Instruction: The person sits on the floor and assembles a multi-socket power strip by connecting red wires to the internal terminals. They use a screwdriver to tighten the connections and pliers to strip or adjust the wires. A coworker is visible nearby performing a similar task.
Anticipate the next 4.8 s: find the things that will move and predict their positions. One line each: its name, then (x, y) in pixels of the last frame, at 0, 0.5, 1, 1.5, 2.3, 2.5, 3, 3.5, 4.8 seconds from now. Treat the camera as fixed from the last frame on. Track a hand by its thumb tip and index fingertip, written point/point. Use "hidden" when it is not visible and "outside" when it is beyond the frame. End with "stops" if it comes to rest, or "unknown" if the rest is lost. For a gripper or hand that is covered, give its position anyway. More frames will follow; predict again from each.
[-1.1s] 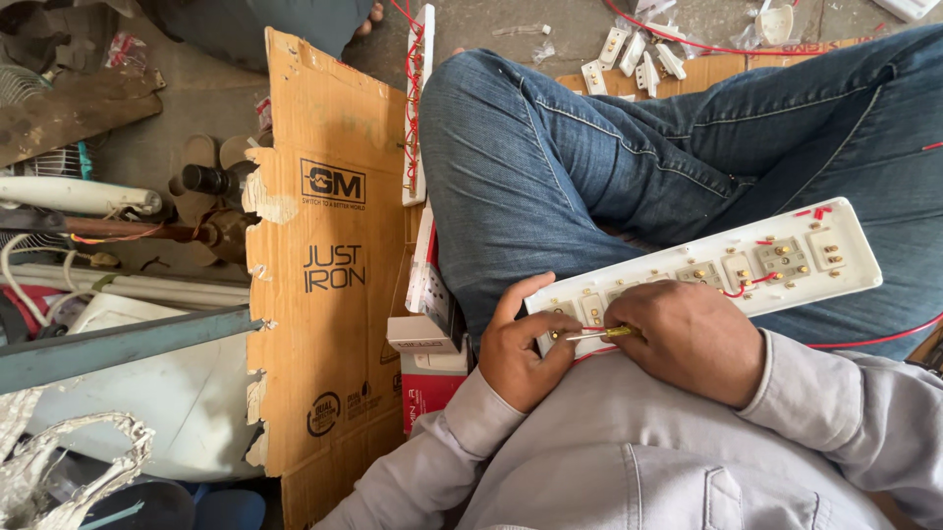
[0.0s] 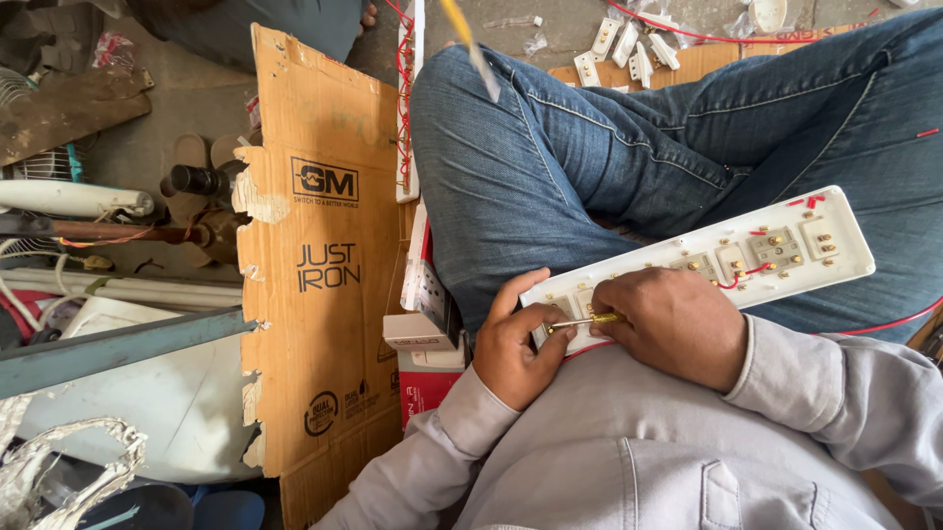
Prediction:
white power strip with exposed terminals: (698, 269) (694, 265) (638, 200) (626, 208) (625, 210) (626, 207) (628, 207) (631, 205) (619, 281)
small yellow-handled screwdriver: (597, 319) (597, 309) (607, 242) (651, 318) (635, 314) (657, 325) (646, 320) (639, 320) (730, 235)
left hand: (571, 330)/(560, 318) (576, 339)/(560, 296) (601, 302)/(543, 243) (599, 304)/(569, 247) (596, 306)/(568, 248) (595, 307)/(571, 248) (586, 306)/(569, 249) (586, 309)/(565, 249) (678, 267)/(683, 257)
right hand: (604, 327)/(605, 310) (598, 330)/(603, 305) (616, 274)/(602, 240) (680, 339)/(669, 318) (675, 339)/(661, 320) (667, 346)/(663, 312) (660, 342)/(674, 336) (649, 337)/(655, 334) (715, 262)/(716, 242)

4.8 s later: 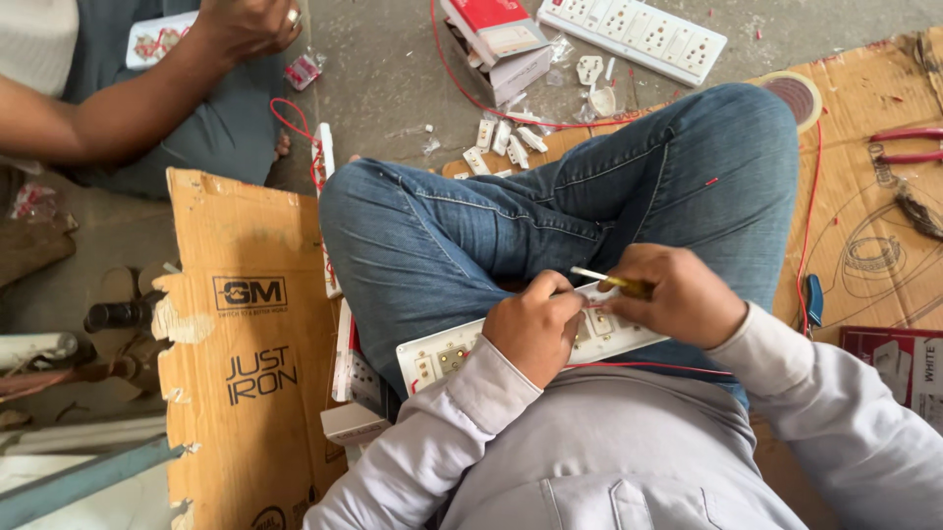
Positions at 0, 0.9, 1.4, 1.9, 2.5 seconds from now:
small yellow-handled screwdriver: (616, 281) (607, 299) (602, 303) (586, 309) (591, 316)
left hand: (578, 317)/(579, 308) (592, 311)/(592, 303) (587, 319)/(596, 309) (586, 331)/(581, 325) (589, 332)/(578, 325)
right hand: (610, 306)/(607, 288) (610, 312)/(603, 295) (608, 319)/(601, 303) (605, 324)/(604, 316) (602, 329)/(598, 321)

